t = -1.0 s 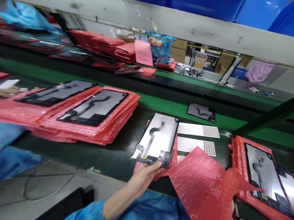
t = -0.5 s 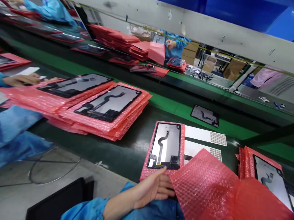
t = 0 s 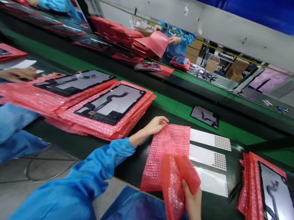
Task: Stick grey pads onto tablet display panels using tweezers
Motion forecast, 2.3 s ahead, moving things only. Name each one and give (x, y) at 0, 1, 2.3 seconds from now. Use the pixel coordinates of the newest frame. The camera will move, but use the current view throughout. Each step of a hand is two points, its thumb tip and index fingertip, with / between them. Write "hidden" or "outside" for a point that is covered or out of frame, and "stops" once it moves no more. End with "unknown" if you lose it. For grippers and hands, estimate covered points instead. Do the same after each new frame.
tablet display panel with flex cable: (205, 117) (198, 109) hidden
red bubble wrap bag: (178, 182) (190, 187) (170, 155)
left hand: (166, 125)/(169, 123) (194, 104)/(192, 104) (160, 141)/(156, 129)
right hand: (185, 178)/(186, 176) (210, 197)/(206, 196) (174, 134)/(181, 120)

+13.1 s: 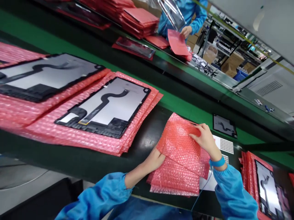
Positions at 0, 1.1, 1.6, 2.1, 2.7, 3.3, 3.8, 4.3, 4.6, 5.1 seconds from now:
tablet display panel with flex cable: (225, 126) (225, 126) (215, 122) (220, 119) (192, 152) (183, 150) (180, 144) stops
black tweezers: hidden hidden (233, 182) (247, 179) (235, 154) (228, 154) (229, 162) (227, 161) (232, 158) (211, 139)
left hand: (168, 150)/(172, 147) (178, 135)/(171, 116) (205, 118)/(201, 117) (206, 115)/(204, 112) (196, 118)/(184, 121) (198, 136)/(193, 126) (210, 187)/(212, 165) (210, 189)/(212, 165) (214, 193)/(215, 166) (195, 161)/(195, 150)
right hand: (190, 133)/(192, 128) (232, 175)/(233, 176) (228, 184)/(227, 185) (244, 179)/(242, 176) (231, 152)/(227, 151) (224, 152)/(223, 154) (225, 161)/(222, 161) (224, 160)/(222, 161) (231, 157)/(228, 158) (208, 139)/(204, 140)

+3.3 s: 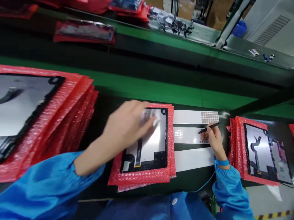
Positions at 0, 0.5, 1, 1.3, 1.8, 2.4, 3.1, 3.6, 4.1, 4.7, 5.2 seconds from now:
tablet display panel with flex cable: (147, 141) (147, 134) stops
black tweezers: (209, 128) (213, 136) (212, 136) (216, 131) (179, 120) (179, 118) (178, 118) (178, 118) (218, 143) (224, 155) (223, 154)
left hand: (157, 119)/(153, 108) (195, 166)/(197, 142) (195, 167)/(198, 143) (198, 171)/(199, 144) (166, 148)/(166, 136) (166, 148)/(166, 136) (166, 145)/(166, 129) (167, 144)/(167, 130) (168, 142)/(165, 128) (199, 191)/(200, 165) (205, 191)/(204, 162)
right hand: (207, 126)/(208, 128) (210, 136)/(208, 136) (209, 134)/(208, 135) (215, 130)/(213, 131) (176, 118)/(176, 120) (176, 117)/(176, 120) (176, 117)/(175, 120) (176, 116)/(176, 119) (216, 142)/(214, 142) (222, 153)/(221, 152) (219, 153)/(217, 152)

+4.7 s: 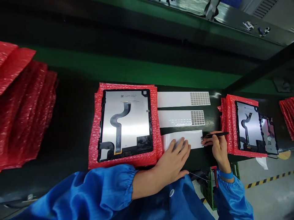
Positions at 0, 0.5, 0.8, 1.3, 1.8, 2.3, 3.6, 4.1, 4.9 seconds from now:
red bubble wrap bag: (125, 126) (125, 126) (125, 126) (125, 126) (125, 126) (125, 126) (125, 126) (125, 126) (129, 133)
black tweezers: (215, 135) (214, 134) (213, 134) (212, 133) (216, 132) (167, 115) (119, 97) (118, 96) (171, 106)
left hand: (191, 171)/(191, 147) (197, 170)/(196, 144) (198, 170)/(196, 144) (196, 170)/(196, 144) (199, 168)/(197, 142) (156, 177)/(150, 147) (136, 153)/(130, 120) (130, 153)/(128, 126) (95, 124)/(95, 130)
right hand: (213, 133)/(212, 133) (210, 134)/(208, 133) (209, 134)/(207, 133) (208, 133)/(207, 133) (213, 131)/(212, 131) (162, 111)/(165, 114) (108, 93)/(119, 101) (104, 94)/(118, 101) (165, 102)/(169, 104)

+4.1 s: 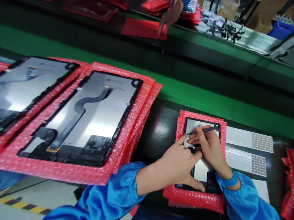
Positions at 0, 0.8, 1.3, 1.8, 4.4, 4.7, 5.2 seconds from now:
tablet display panel with flex cable: (201, 156) (201, 157) (198, 152) (60, 113) hidden hidden hidden
tablet display panel with flex cable: hidden hidden hidden hidden outside (280, 123) (284, 119)
red bubble wrap bag: (199, 161) (199, 165) (197, 158) (83, 120) hidden hidden hidden
black tweezers: (203, 130) (242, 150) (238, 144) hidden (264, 152) (263, 148) (270, 149)
left hand: (209, 194)/(195, 155) (179, 148)/(177, 154) (179, 139)/(177, 117) (17, 92)/(23, 74) outside/(293, 146) (268, 111)/(263, 105) (286, 100)/(278, 97)
right hand: (197, 128)/(196, 131) (242, 146)/(235, 144) (242, 146)/(239, 144) unknown

